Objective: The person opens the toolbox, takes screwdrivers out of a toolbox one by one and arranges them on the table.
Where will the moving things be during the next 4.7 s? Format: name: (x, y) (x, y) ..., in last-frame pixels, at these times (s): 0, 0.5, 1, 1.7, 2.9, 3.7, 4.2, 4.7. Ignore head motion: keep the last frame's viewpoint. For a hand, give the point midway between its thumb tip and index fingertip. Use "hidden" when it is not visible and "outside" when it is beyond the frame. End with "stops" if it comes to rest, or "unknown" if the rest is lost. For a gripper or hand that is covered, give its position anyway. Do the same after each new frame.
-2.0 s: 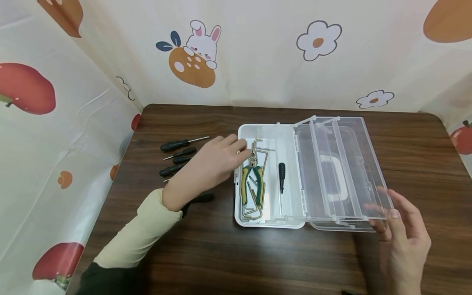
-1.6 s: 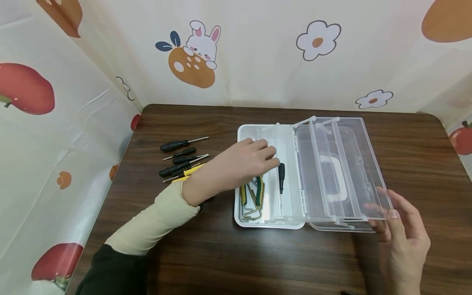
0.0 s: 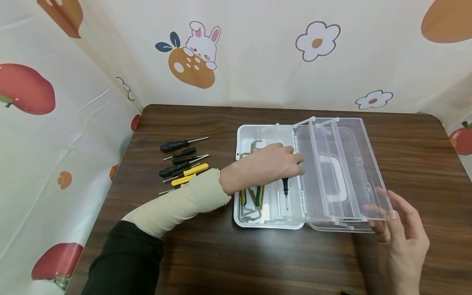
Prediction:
black-handled screwdriver: (285, 183) (286, 183) (289, 183) (289, 173) (228, 154) (187, 163) stops
left hand: (292, 171) (286, 178) (289, 181) (285, 165) (224, 153) (186, 165) (181, 168) (181, 170)

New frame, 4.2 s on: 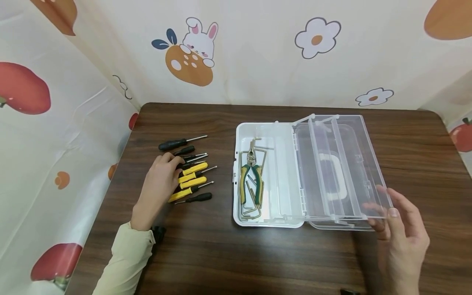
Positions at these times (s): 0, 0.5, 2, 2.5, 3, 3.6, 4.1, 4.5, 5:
white plastic toolbox with clear lid: (300, 174) (300, 174) (300, 174) (302, 174) (300, 175) (297, 174) (294, 173) (290, 172) (279, 171)
left hand: (180, 167) (179, 169) (228, 179) (236, 184) stops
right hand: (396, 203) (395, 203) (397, 211) (378, 214) (376, 214) (408, 213) (395, 214) (361, 216) (314, 215)

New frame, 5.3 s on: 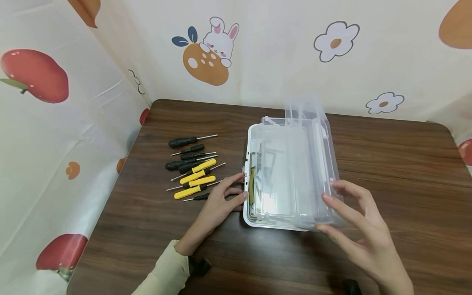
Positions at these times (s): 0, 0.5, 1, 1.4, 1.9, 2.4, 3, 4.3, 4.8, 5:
white plastic toolbox with clear lid: (291, 170) (287, 169) (283, 170) (280, 171) (281, 171) (281, 172) (283, 171) (288, 155) (289, 146) (289, 141)
left hand: (247, 184) (247, 184) (245, 185) (243, 186) (235, 169) (255, 122) (262, 122) (253, 139) (254, 141) (257, 136)
right hand: (325, 216) (309, 210) (283, 210) (270, 209) (265, 214) (267, 214) (277, 214) (325, 182) (329, 163) (330, 152)

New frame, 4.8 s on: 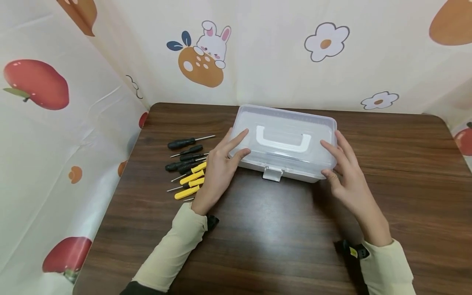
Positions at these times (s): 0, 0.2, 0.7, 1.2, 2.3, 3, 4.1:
white plastic toolbox with clear lid: (284, 143) (284, 138) (286, 129) stops
left hand: (249, 140) (252, 135) (256, 125) (256, 124) (257, 125) (277, 147) (276, 148)
right hand: (324, 158) (325, 148) (326, 132) (332, 145) (288, 173) (291, 156) (298, 149)

